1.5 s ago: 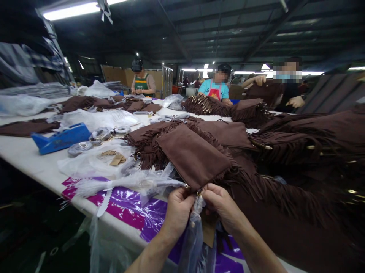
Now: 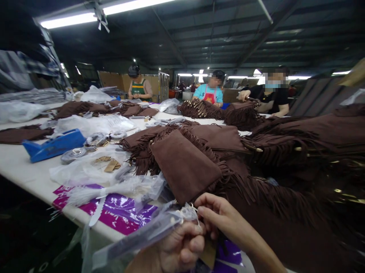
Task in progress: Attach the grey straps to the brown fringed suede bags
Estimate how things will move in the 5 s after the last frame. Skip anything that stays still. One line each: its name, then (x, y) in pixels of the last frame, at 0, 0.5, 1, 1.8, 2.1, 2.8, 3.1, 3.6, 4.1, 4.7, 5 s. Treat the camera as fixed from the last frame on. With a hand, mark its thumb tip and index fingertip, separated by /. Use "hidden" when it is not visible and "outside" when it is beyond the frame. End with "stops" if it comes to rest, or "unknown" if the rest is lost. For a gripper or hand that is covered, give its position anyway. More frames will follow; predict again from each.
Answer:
brown paper hang tag: (209, 253) (218, 250) (211, 244) (209, 235) (198, 239) (195, 233) (193, 230) (196, 234) (195, 232) (196, 231) (203, 237)
plastic-wrapped grey wrist strap: (143, 237) (149, 241) stops
left hand: (201, 231)/(201, 235) (210, 231)/(206, 245) (196, 215)/(204, 222) (201, 213)/(201, 217) (195, 213)/(197, 214) (194, 209)/(194, 210) (199, 213)/(203, 211) (207, 204)/(210, 212) (205, 200)/(204, 209) (203, 197)/(204, 206) (204, 215)/(201, 212)
right hand: (195, 210)/(195, 212) (196, 219)/(199, 207) (202, 221)/(205, 209) (207, 216)/(208, 222) (209, 206)/(209, 216) (213, 207)/(219, 216) (218, 197)/(211, 201) (219, 195)/(215, 200) (217, 189)/(215, 197) stops

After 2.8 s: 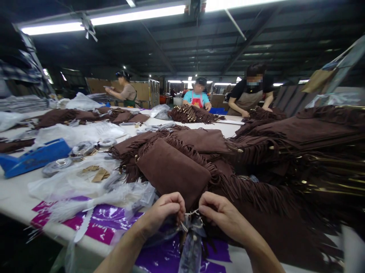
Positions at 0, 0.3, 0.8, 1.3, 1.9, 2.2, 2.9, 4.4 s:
brown paper hang tag: (184, 236) (183, 233) (186, 236) (185, 234) (185, 233) (192, 239) (185, 211) hidden
left hand: (183, 211)/(183, 213) (187, 215)/(191, 213) (195, 206)/(199, 213) (193, 202)/(193, 210) (191, 199)/(193, 208) (193, 217)/(190, 214) (186, 205)/(182, 204) (196, 216)/(197, 224)
right hand: (200, 208)/(206, 216) (203, 197)/(198, 202) (204, 195)/(202, 201) (203, 190)/(203, 198) (204, 191)/(202, 197) (202, 192)/(200, 198) (204, 215)/(200, 207) (194, 232)/(186, 187)

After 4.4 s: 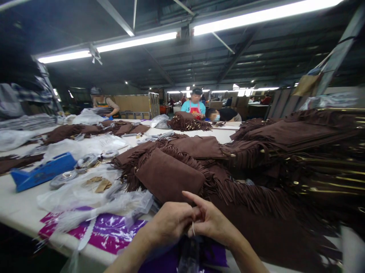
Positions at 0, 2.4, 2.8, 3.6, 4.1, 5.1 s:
brown fringed suede bag: (170, 176) (196, 146) (208, 158) (180, 162) (168, 169) (168, 169)
brown fringed suede bag: hidden hidden (220, 199) (296, 231) (281, 209) (224, 199)
left hand: (191, 219)/(192, 227) (180, 140)/(182, 134) (206, 208)/(204, 211) (170, 159)/(178, 148) (198, 179)/(195, 174) (270, 267)/(271, 269)
right hand: (189, 234)/(182, 193) (231, 180)/(229, 177) (260, 180)/(232, 182) (328, 227)/(329, 231) (275, 173)/(270, 174) (275, 240)/(262, 231)

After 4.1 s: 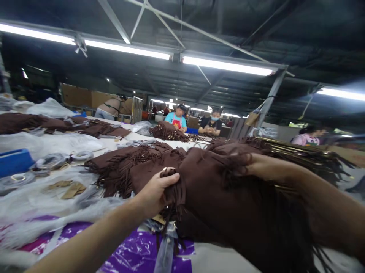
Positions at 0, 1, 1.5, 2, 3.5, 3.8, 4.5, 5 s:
brown fringed suede bag: (231, 201) (195, 202) (188, 195) (179, 184) (191, 199) stops
thin clear plastic tie: hidden hidden hidden hidden (141, 178) (188, 201) (229, 204) (241, 185)
left hand: (182, 178)/(179, 175) (223, 246)/(224, 249) (117, 238)/(135, 234) (76, 220)/(82, 220) (72, 217)/(85, 215) (120, 221)/(127, 207) (248, 213)/(238, 226) (216, 168)/(211, 162)
right hand: (228, 174)/(226, 176) (228, 228)/(220, 224) unknown

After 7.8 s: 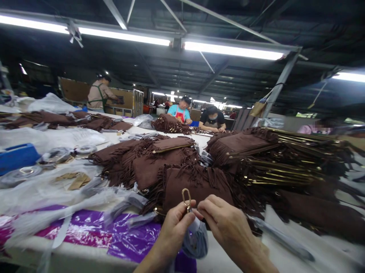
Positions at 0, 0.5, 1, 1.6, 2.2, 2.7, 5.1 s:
brown fringed suede bag: (195, 190) (195, 190) (195, 190) (195, 190) (212, 201) (211, 210) (206, 207)
coiled grey strap with gold clasps: (195, 238) (205, 241) (220, 246) outside outside outside outside
thin clear plastic tie: (194, 209) (203, 218) (219, 226) hidden hidden hidden hidden
left hand: (195, 213)/(197, 204) (209, 224)/(202, 220) (216, 221)/(217, 232) (249, 220)/(244, 226) (203, 187)/(199, 195) (200, 190)/(196, 197) unknown
right hand: (201, 207)/(202, 217) (208, 218)/(212, 219) (221, 226)/(228, 230) (245, 233)/(240, 232) (258, 244)/(259, 261) (223, 239)/(214, 241) (252, 244)/(244, 246)

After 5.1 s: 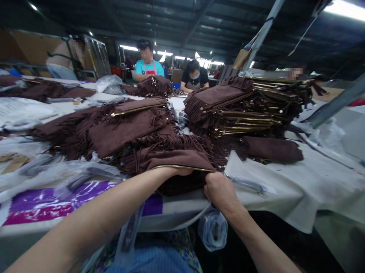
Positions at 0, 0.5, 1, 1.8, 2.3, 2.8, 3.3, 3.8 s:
brown fringed suede bag: (177, 163) (172, 165) (176, 161) (161, 158) (160, 160) (164, 159) (165, 163) (164, 163)
coiled grey strap with gold clasps: (213, 230) (216, 232) (198, 211) stops
right hand: (210, 183)/(204, 185) (206, 177)/(201, 175) (202, 169)/(198, 171) (214, 143)/(201, 147) (205, 159)/(200, 161) (202, 163)/(199, 165) (199, 165)/(197, 171) (198, 168)/(197, 177)

